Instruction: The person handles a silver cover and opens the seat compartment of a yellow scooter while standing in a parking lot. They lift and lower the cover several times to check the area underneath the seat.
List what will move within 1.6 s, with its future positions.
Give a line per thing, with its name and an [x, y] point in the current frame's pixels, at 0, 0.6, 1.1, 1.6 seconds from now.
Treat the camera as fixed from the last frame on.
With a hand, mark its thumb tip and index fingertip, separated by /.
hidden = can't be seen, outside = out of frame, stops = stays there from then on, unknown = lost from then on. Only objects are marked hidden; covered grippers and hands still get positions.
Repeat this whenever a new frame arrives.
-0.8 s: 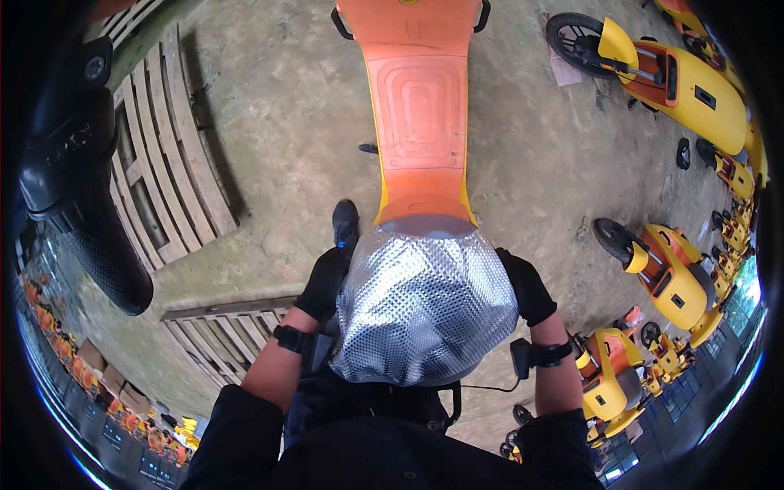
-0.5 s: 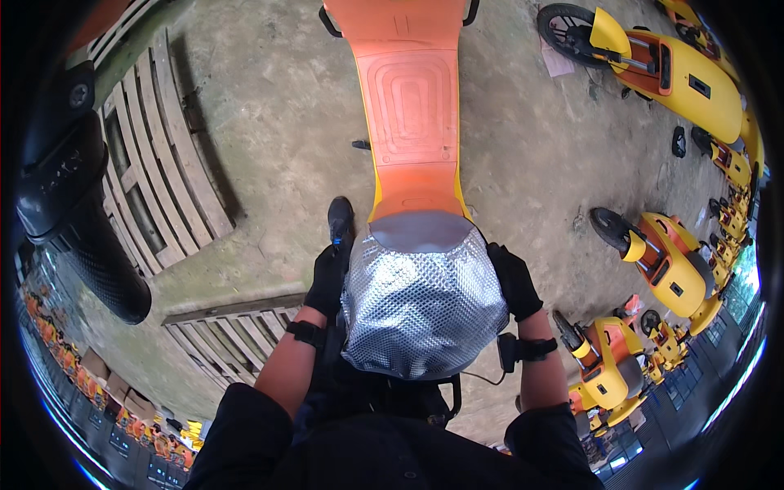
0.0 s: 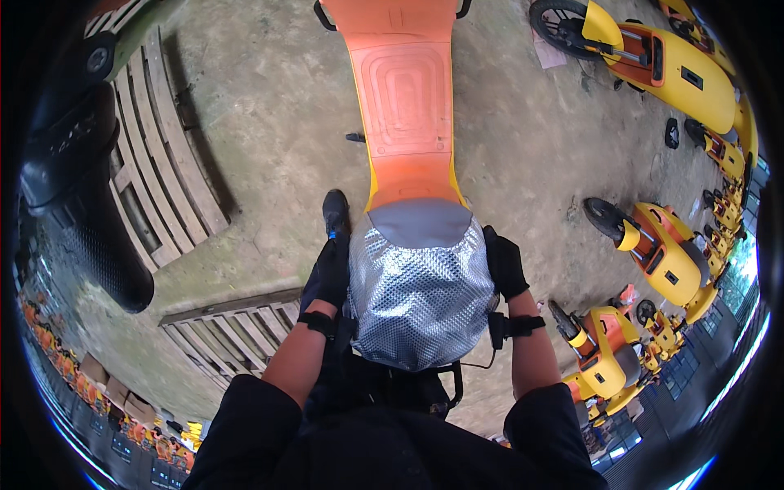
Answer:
left hand: [344, 237]/[351, 242] [341, 266]/[342, 253] [341, 256]/[344, 251] [342, 265]/[345, 255]
right hand: [487, 236]/[485, 243] [489, 252]/[490, 235] [488, 251]/[489, 251] [482, 252]/[486, 248]

